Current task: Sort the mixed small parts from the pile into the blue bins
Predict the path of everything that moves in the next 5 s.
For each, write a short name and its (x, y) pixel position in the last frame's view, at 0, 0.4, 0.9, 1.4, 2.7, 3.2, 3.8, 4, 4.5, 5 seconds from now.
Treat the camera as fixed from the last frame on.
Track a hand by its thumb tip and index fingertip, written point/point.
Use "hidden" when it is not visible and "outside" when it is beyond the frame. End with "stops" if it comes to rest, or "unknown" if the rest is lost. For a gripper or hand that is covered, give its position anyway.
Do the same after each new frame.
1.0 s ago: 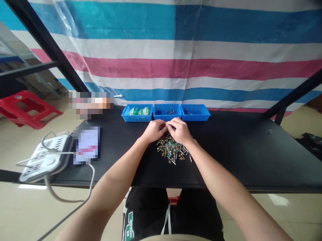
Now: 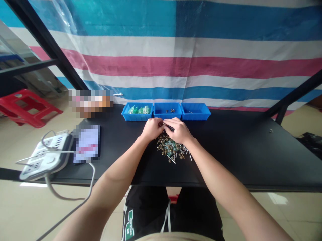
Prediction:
left hand: (165, 125)/(163, 127) (164, 123)/(163, 122) (164, 123)/(163, 123) (165, 124)/(163, 123) (164, 123)/(163, 124) (164, 124)/(164, 123) (168, 127)/(170, 125) (169, 126)/(169, 127) (167, 121)/(165, 120) (168, 121)/(166, 119)
right hand: (166, 127)/(161, 122) (172, 124)/(171, 110) (172, 125)/(175, 111) (173, 122)/(174, 113) (169, 129)/(167, 131) (168, 127)/(167, 129) (169, 121)/(167, 123) (169, 121)/(167, 123) (168, 123)/(167, 125) (168, 124)/(168, 127)

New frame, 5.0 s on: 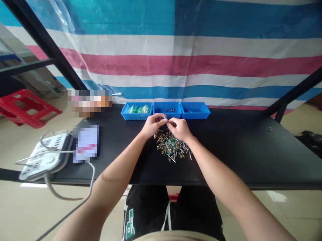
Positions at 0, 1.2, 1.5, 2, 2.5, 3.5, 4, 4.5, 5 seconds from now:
left hand: (168, 120)/(166, 119) (164, 118)/(161, 112) (164, 119)/(161, 113) (164, 119)/(162, 115) (163, 119)/(161, 113) (168, 121)/(167, 122) (166, 120)/(166, 120) (166, 121)/(168, 117) (167, 120)/(166, 116)
right hand: (167, 123)/(167, 127) (170, 123)/(170, 115) (168, 129)/(168, 126) (170, 128)/(168, 129) (170, 129)/(167, 129) (167, 121)/(167, 122) (169, 121)/(166, 119) (169, 122)/(166, 124) (169, 124)/(171, 129)

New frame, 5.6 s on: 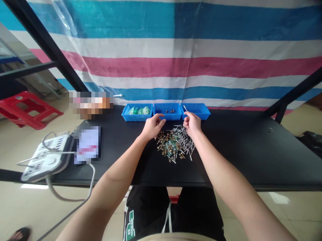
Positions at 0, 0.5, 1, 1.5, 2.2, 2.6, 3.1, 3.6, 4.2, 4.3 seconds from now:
left hand: (165, 120)/(165, 117) (165, 122)/(165, 119) (166, 128)/(166, 128) (166, 129)/(166, 129) (166, 129)/(167, 129) (167, 126)/(167, 128) (168, 122)/(168, 122) (167, 126)/(168, 124) (164, 117)/(161, 126) (163, 116)/(160, 128)
right hand: (186, 112)/(185, 113) (184, 113)/(185, 108) (168, 130)/(169, 127) (170, 130)/(169, 131) (169, 129)/(169, 130) (168, 128)/(168, 129) (168, 124)/(167, 125) (170, 121)/(167, 120) (168, 122)/(168, 124) (168, 123)/(169, 126)

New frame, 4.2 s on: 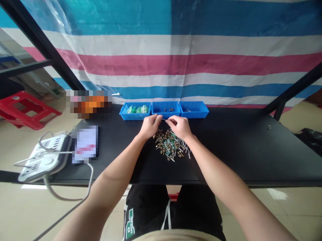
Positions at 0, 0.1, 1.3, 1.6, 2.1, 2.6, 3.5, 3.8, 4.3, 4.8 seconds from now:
thin silver metal pin: (165, 120) (165, 121) (208, 128) (210, 130) (212, 133) (195, 105) hidden hidden hidden hidden
left hand: (162, 115)/(159, 125) (161, 115)/(158, 126) (162, 115)/(161, 125) (163, 115)/(161, 124) (163, 116)/(162, 124) (164, 117)/(161, 126) (165, 127)/(166, 126) (165, 130)/(167, 128) (165, 128)/(168, 127) (169, 125)/(167, 126)
right hand: (166, 121)/(166, 122) (166, 121)/(167, 125) (188, 110)/(188, 111) (186, 114)/(184, 113) (210, 135)/(213, 137) (198, 109)/(197, 110) (169, 130)/(168, 127) (168, 130)/(169, 133) (169, 128)/(169, 130) (168, 123)/(168, 124)

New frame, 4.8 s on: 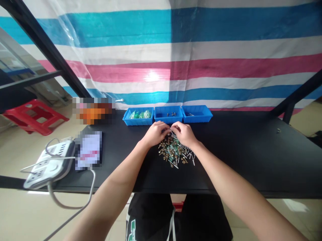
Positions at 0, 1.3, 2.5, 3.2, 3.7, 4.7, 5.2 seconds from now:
thin silver metal pin: (170, 129) (172, 120) hidden hidden hidden hidden hidden
left hand: (172, 130)/(170, 131) (163, 119)/(158, 130) (166, 121)/(163, 129) (168, 133)/(167, 131) (168, 133)/(168, 131) (172, 130)/(174, 126) (169, 124)/(169, 124)
right hand: (171, 128)/(171, 129) (175, 122)/(176, 127) (190, 113)/(191, 113) (176, 130)/(176, 130) (178, 130)/(176, 132) (172, 125)/(171, 125) (172, 126)/(170, 126)

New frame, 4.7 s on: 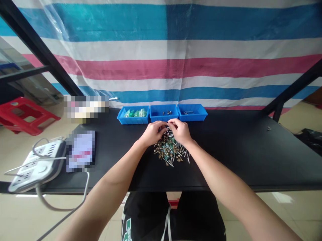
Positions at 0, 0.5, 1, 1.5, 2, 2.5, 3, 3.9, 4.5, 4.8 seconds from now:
thin silver metal pin: hidden hidden hidden hidden hidden (170, 128) (169, 123) (164, 124) (183, 109) (188, 108)
left hand: (168, 129)/(169, 125) (165, 123)/(164, 123) (166, 123)/(164, 121) (162, 121)/(161, 119) (160, 124)/(161, 123) (162, 130)/(167, 129) (163, 127)/(167, 124) (162, 120)/(160, 125) (161, 121)/(159, 120) (160, 122)/(159, 120)
right hand: (168, 124)/(167, 124) (167, 125)/(165, 124) (166, 125)/(166, 128) (186, 113)/(186, 110) (174, 125)/(173, 127) (171, 129)/(169, 129) (171, 123)/(169, 124) (166, 127)/(166, 130) (183, 113)/(182, 115) (187, 110)/(187, 110)

